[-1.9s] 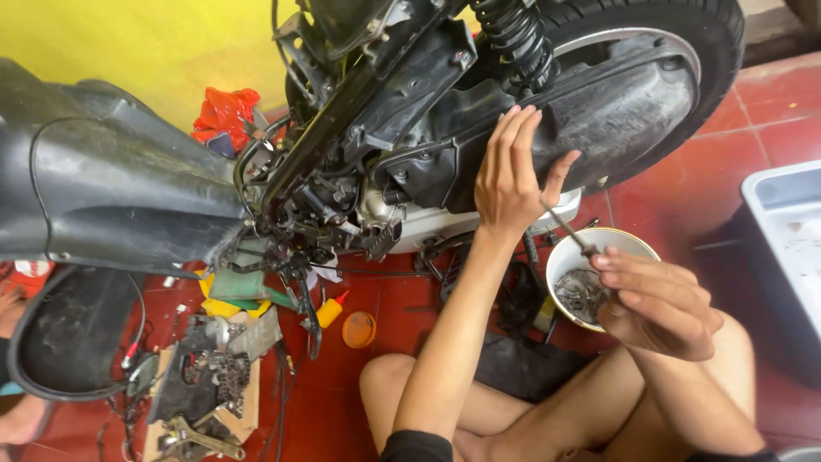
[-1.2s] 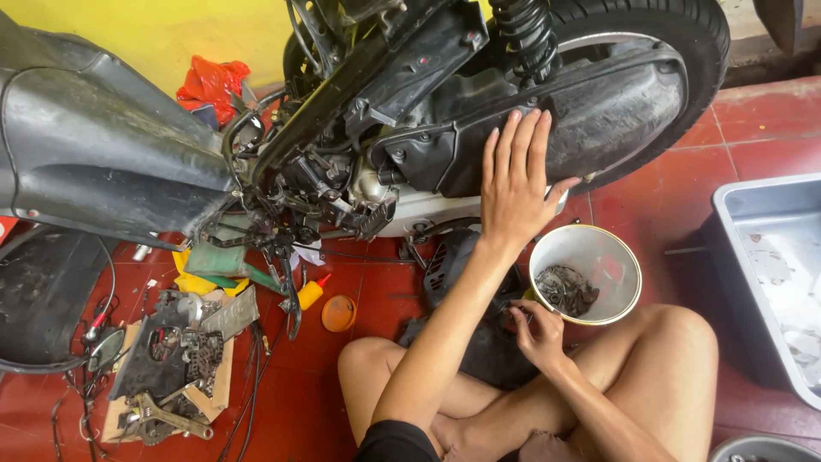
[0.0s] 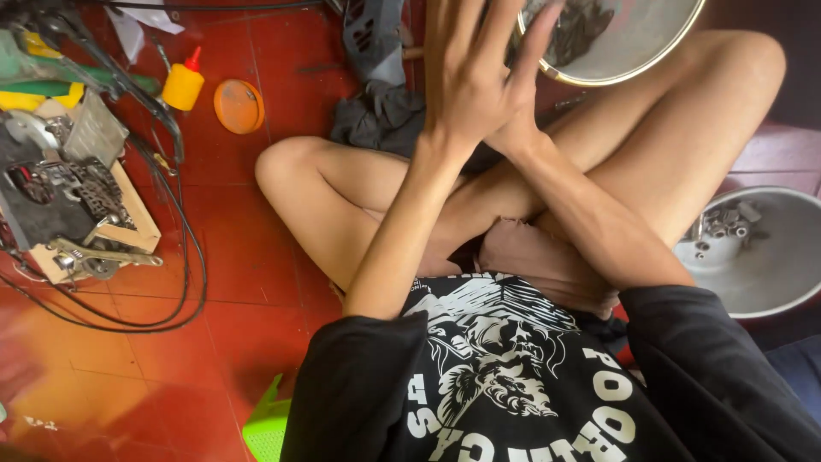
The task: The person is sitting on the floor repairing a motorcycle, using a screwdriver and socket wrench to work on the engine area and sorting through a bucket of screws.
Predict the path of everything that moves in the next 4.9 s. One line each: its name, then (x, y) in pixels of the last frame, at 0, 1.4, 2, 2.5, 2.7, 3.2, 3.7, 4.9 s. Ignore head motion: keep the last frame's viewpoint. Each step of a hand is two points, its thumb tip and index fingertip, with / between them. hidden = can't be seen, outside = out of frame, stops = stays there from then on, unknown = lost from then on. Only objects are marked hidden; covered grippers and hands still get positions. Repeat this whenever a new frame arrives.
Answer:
black-handled screwdriver: hidden (466, 107) (446, 135) (455, 109) (461, 104) (462, 109) (461, 123) (458, 124)
white yellow-rimmed bucket of screws: (608, 18) (608, 18) (584, 5) (541, 59) (546, 53) (548, 57) (545, 62) (537, 58)
left hand: (541, 29)/outside (453, 105)/(457, 85) (464, 121)/(465, 120) (475, 95)/(467, 101) (474, 84)/(473, 97) (475, 87)/(474, 103) (476, 101)/(473, 120) (471, 104)/(467, 124)
right hand: (477, 88)/(492, 97) (451, 101)/(450, 74) (531, 92)/(524, 75) (483, 133)/(474, 102) (485, 138)/(473, 99) (533, 60)/(533, 52) (532, 46)/(519, 43) (566, 56)/(553, 51)

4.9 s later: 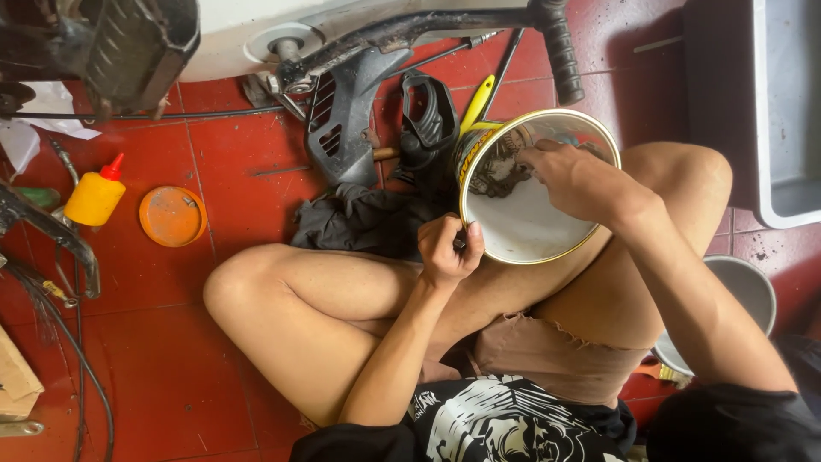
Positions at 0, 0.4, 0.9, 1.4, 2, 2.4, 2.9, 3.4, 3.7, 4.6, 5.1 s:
black-handled screwdriver: (459, 243) (461, 241) (462, 240) (473, 245) (473, 241) (467, 242) (468, 238) (472, 232) (467, 220) (466, 209) (479, 214)
white yellow-rimmed bucket of screws: (539, 186) (540, 187) (539, 183) (538, 184) (548, 184) (545, 192) (543, 184) (529, 184) (542, 175) (557, 156) (565, 155)
left hand: (474, 225)/(465, 241) (475, 224)/(466, 240) (476, 222)/(468, 238) (489, 228)/(473, 244) (488, 227)/(477, 240) (481, 226)/(470, 238) (483, 223)/(462, 238) (480, 219)/(470, 229) (476, 208)/(473, 217) (479, 196)/(469, 210) (495, 202)/(481, 218)
right hand: (546, 174)/(528, 168) (522, 183)/(497, 149) (518, 148)/(517, 147) (499, 132)/(501, 157) (497, 127)/(496, 157) (528, 174)/(524, 172) (505, 246)/(504, 232) (513, 179)/(530, 168) (602, 189)/(611, 181) (538, 152)/(525, 146) (521, 152)/(504, 142)

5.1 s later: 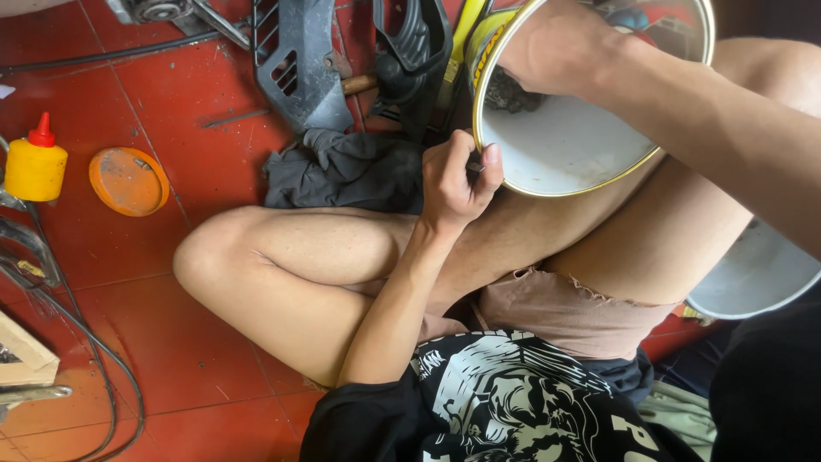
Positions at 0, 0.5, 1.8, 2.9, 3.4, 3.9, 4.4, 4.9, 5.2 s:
black-handled screwdriver: (473, 166) (472, 165) (460, 166) (506, 307) hidden hidden hidden hidden hidden
white yellow-rimmed bucket of screws: (590, 80) (588, 82) (584, 87) (569, 78) stops
left hand: (493, 150)/(477, 169) (492, 150)/(477, 167) (479, 145)/(467, 161) (521, 320)/(517, 278) unknown
right hand: (532, 67)/(511, 54) (522, 73)/(501, 55) (513, 91)/(511, 82) (715, 50)/(687, 54) unknown

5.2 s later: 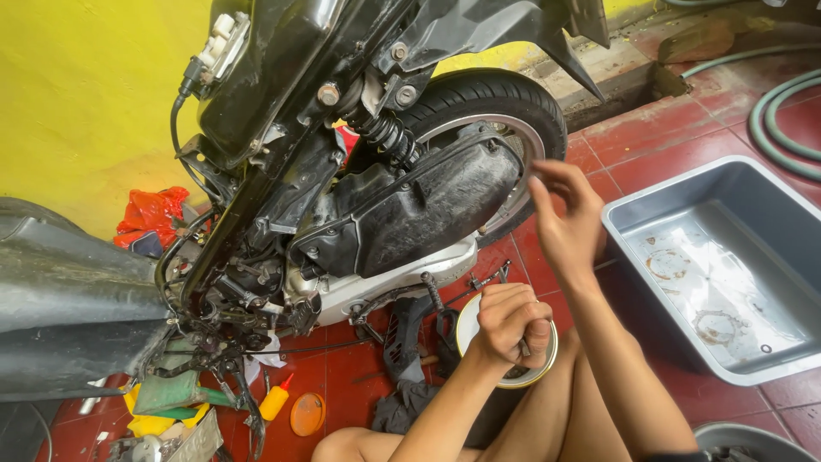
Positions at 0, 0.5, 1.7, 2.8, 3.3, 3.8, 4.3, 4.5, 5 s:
black-handled screwdriver: (518, 334) (546, 265) (560, 186) (515, 192) (526, 187) stops
left hand: (541, 324)/(548, 323) (524, 259)/(559, 237) (504, 148)/(491, 116) (493, 133)/(497, 113) (490, 154)/(499, 120) (509, 156)/(504, 143) (529, 180)/(485, 105) (516, 175)/(486, 115) (514, 173)/(488, 115)
right hand: (530, 180)/(532, 164) (555, 275)/(538, 282) (548, 185)/(556, 176) (505, 196)/(515, 187) (520, 187)/(529, 181) (524, 194)/(532, 182) (542, 204)/(542, 207) (539, 200)/(535, 209) (536, 201)/(536, 193)

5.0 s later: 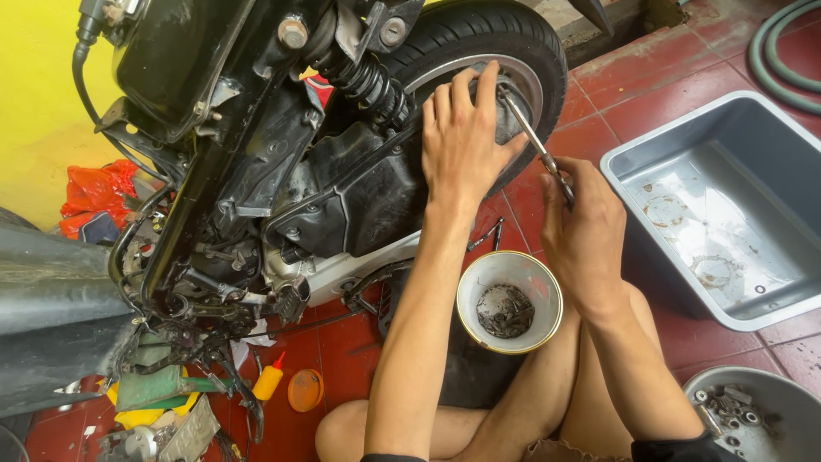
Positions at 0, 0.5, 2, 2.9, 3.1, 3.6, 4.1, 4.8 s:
black-handled screwdriver: (549, 162) (559, 153) (558, 135) (558, 145) (563, 140) (557, 137) stops
right hand: (555, 175)/(555, 165) (580, 153)/(574, 160) (570, 135)/(574, 160) (553, 155)/(566, 146) (557, 140)/(566, 141) (558, 140)/(575, 148) (563, 134)/(574, 156) (555, 143)/(571, 161)

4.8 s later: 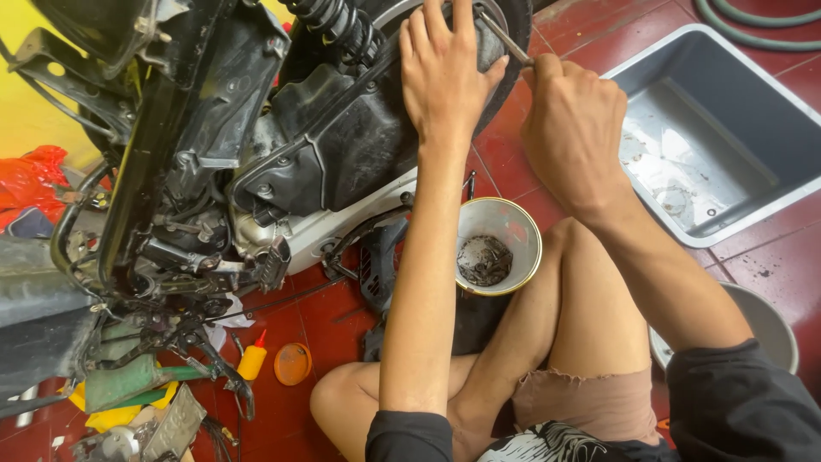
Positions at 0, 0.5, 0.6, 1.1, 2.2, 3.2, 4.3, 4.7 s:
black-handled screwdriver: (530, 64) (535, 62) (532, 67) (521, 71) (531, 78) (536, 60) (525, 70) (557, 48)
left hand: (501, 58)/(461, 6) (502, 59)/(464, 18) (503, 58)/(463, 11) (481, 39)/(494, 25) (516, 39)/(486, 11) (508, 29)/(453, 30) (495, 21)/(453, 10) (501, 29)/(472, 6)
right hand: (531, 70)/(547, 88) (524, 71)/(546, 65) (525, 73)/(545, 69) (509, 72)/(526, 63) (538, 84)/(560, 120) (546, 62)/(570, 99) (542, 73)/(566, 110) (579, 28)/(587, 100)

